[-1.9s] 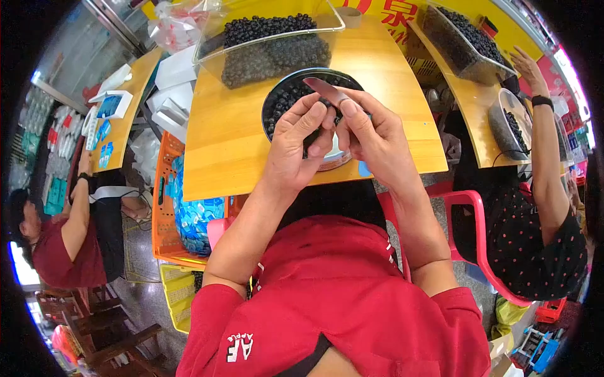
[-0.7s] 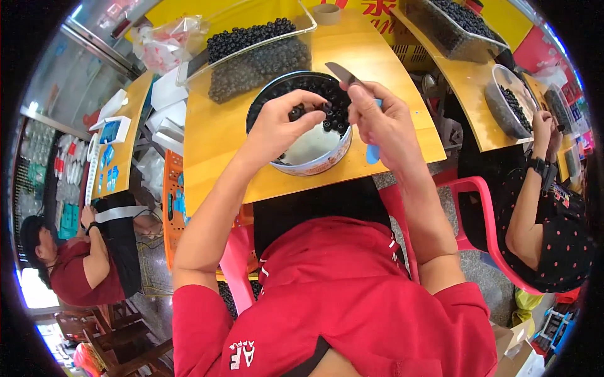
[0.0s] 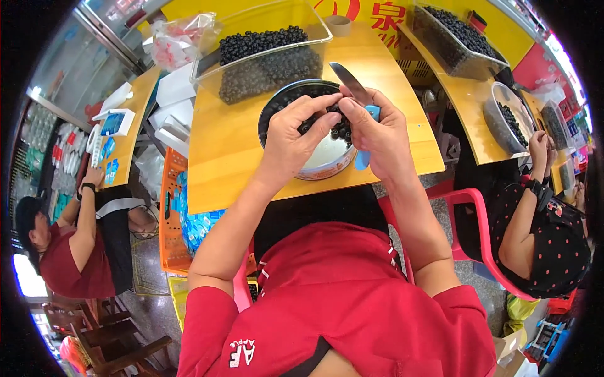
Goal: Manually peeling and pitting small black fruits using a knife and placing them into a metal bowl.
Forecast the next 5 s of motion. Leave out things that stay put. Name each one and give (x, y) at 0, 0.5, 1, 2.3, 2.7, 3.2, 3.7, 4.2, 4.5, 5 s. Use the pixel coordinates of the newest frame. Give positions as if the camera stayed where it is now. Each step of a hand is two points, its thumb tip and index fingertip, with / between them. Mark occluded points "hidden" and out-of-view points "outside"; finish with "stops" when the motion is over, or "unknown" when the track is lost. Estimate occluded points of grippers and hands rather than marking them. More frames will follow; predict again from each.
blue-handled knife: (368, 108) (363, 109) (366, 107) (344, 115) (382, 108) (372, 99) (366, 98) (366, 103) (364, 108) (348, 108)
handful of small black fruits: (310, 123) (308, 127) (307, 128) (308, 139) (194, 173) hidden hidden hidden hidden hidden
left hand: (336, 120)/(338, 101) (335, 119)/(335, 102) (331, 119)/(337, 104) (309, 111)/(321, 101) (179, 150)/(193, 160) (159, 313)/(166, 306) (178, 199)/(178, 191) (313, 132)/(314, 124) (319, 129)/(327, 120) (327, 122)/(322, 106)
right hand: (345, 102)/(343, 92) (343, 104)/(338, 90) (344, 104)/(343, 86) (346, 105)/(329, 101) (377, 90)/(362, 81) (370, 83)/(363, 90) (372, 83)/(357, 86) (366, 89)/(357, 96) (360, 92)/(350, 99) (336, 102)/(331, 106)

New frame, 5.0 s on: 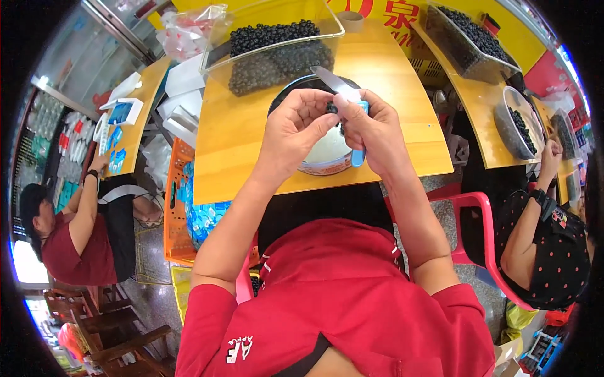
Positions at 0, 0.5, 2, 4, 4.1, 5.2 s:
blue-handled knife: (357, 105) (369, 101) (349, 111) (381, 108) stops
handful of small black fruits: (332, 107) (343, 111) hidden (312, 126) (311, 126) (340, 102)
left hand: (335, 117)/(331, 101) (339, 110)/(341, 100) (318, 106)/(327, 96) (309, 134)/(308, 126) (315, 131)/(315, 122) (342, 112)/(345, 91)
right hand: (345, 98)/(340, 101) (350, 97)/(349, 94) (351, 98)/(333, 88) (383, 83)/(359, 89) (380, 84)/(358, 92) (355, 102)/(355, 86)

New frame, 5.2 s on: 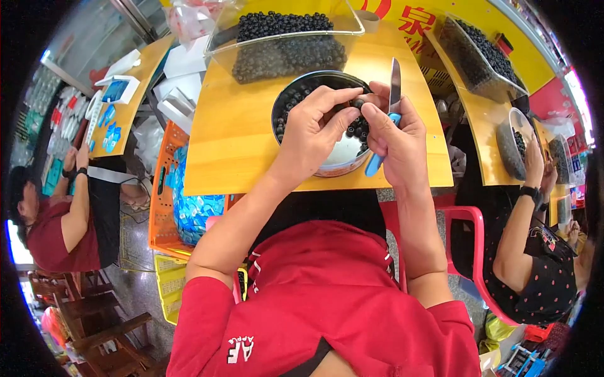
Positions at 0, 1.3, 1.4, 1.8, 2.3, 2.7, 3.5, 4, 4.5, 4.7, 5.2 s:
blue-handled knife: (393, 116) (386, 114) (386, 112) (369, 109) (385, 112) (388, 115) (384, 115) (396, 112) (391, 115) (389, 115) (376, 119)
handful of small black fruits: (355, 104) (348, 107) (351, 106) (345, 99) (294, 108) (315, 103) (359, 96) (359, 106) (353, 110) stops
left hand: (356, 114)/(361, 93) (354, 117)/(359, 102) (356, 115)/(359, 100) (332, 97)/(344, 88) (305, 68)/(318, 83) (299, 135)/(297, 130) (351, 94)/(357, 88) (360, 110)/(362, 99) (353, 117)/(354, 104) (354, 118)/(358, 106) (345, 114)/(352, 101)
right hand: (372, 106)/(372, 89) (370, 97)/(364, 89) (371, 96)/(364, 89) (371, 97)/(352, 85) (385, 95)/(363, 90) (389, 97)/(364, 98) (377, 102)/(362, 93) (377, 100)/(372, 99) (367, 105)/(364, 100) (369, 105)/(361, 99) (380, 107)/(359, 98)

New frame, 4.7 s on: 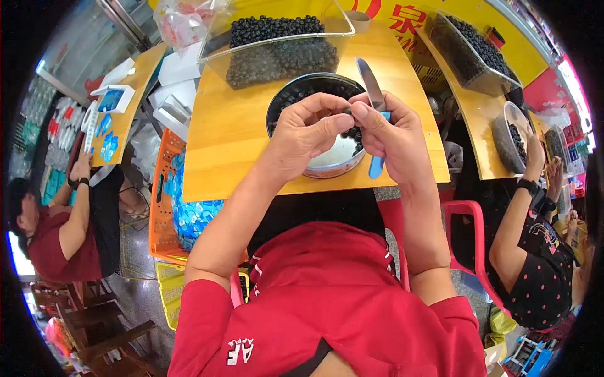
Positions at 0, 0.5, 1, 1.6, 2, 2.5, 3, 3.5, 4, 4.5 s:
blue-handled knife: (381, 114) (369, 118) (371, 120) (382, 117) (378, 119) (377, 117) (379, 113) (378, 112) (386, 114) (368, 124)
handful of small black fruits: (347, 113) (345, 110) (346, 113) (319, 111) (305, 110) (317, 112) (314, 118) (345, 102) (350, 113) hidden
left hand: (347, 119)/(350, 107) (338, 115)/(344, 102) (339, 117)/(345, 104) (297, 135)/(290, 126) (323, 122)/(322, 117) (343, 112)/(347, 100) (342, 106)/(345, 96) (340, 104)/(355, 102) (345, 119)/(349, 113) (344, 119)/(352, 116)
right hand: (361, 105)/(353, 100) (372, 107)/(351, 99) (365, 109)/(349, 103) (382, 101)/(360, 96) (373, 103)/(356, 100) (364, 104)/(354, 97) (364, 108)/(360, 96) (357, 113)/(358, 97) (365, 109)/(357, 96) (369, 105)/(345, 98)

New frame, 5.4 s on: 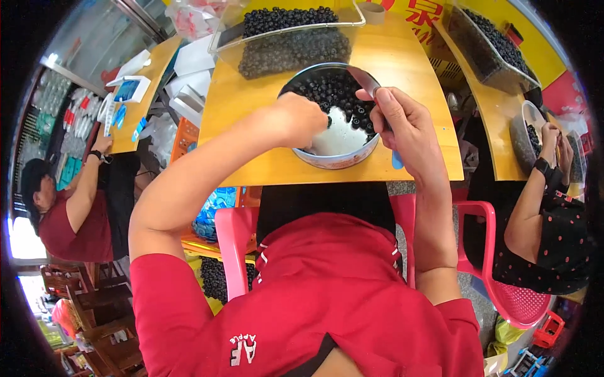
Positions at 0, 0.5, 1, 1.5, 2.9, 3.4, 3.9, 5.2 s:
blue-handled knife: (382, 107) (383, 107) (389, 102) (372, 101) (386, 93) (389, 89) (396, 103) (388, 94)
handful of small black fruits: hidden (309, 91) (325, 110) (326, 107) hidden (361, 79) (336, 106) (350, 87)
left hand: (307, 144)/(300, 131) (342, 91)/(348, 84) (355, 106)/(359, 90) (354, 101)/(357, 87) (322, 120)/(320, 112) (361, 82)/(373, 70) (361, 96)/(369, 80) (352, 93)/(360, 84)
right hand: (383, 89)/(360, 95) (373, 93)/(358, 89) (370, 90)/(365, 81) (375, 80)/(355, 75) (387, 74)/(362, 76) (376, 74)/(369, 77) (389, 86)/(378, 78) (361, 89)/(363, 76)

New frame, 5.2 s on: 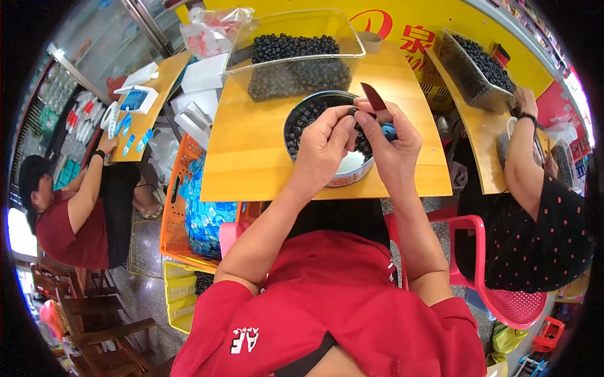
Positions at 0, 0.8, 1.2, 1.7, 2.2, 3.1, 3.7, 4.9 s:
blue-handled knife: (384, 119) (382, 116) (384, 115) (386, 116) (388, 117) (382, 119) (379, 121) (380, 130)
handful of small black fruits: (352, 113) (320, 142) (315, 136) (311, 131) hidden hidden (326, 128) hidden
left hand: (353, 118)/(360, 110) (336, 115)/(349, 116) (303, 149)/(300, 144) (309, 142)/(305, 138) (322, 137)/(321, 134) (346, 142)/(335, 139) (353, 129)/(348, 114) (345, 141)/(349, 131)

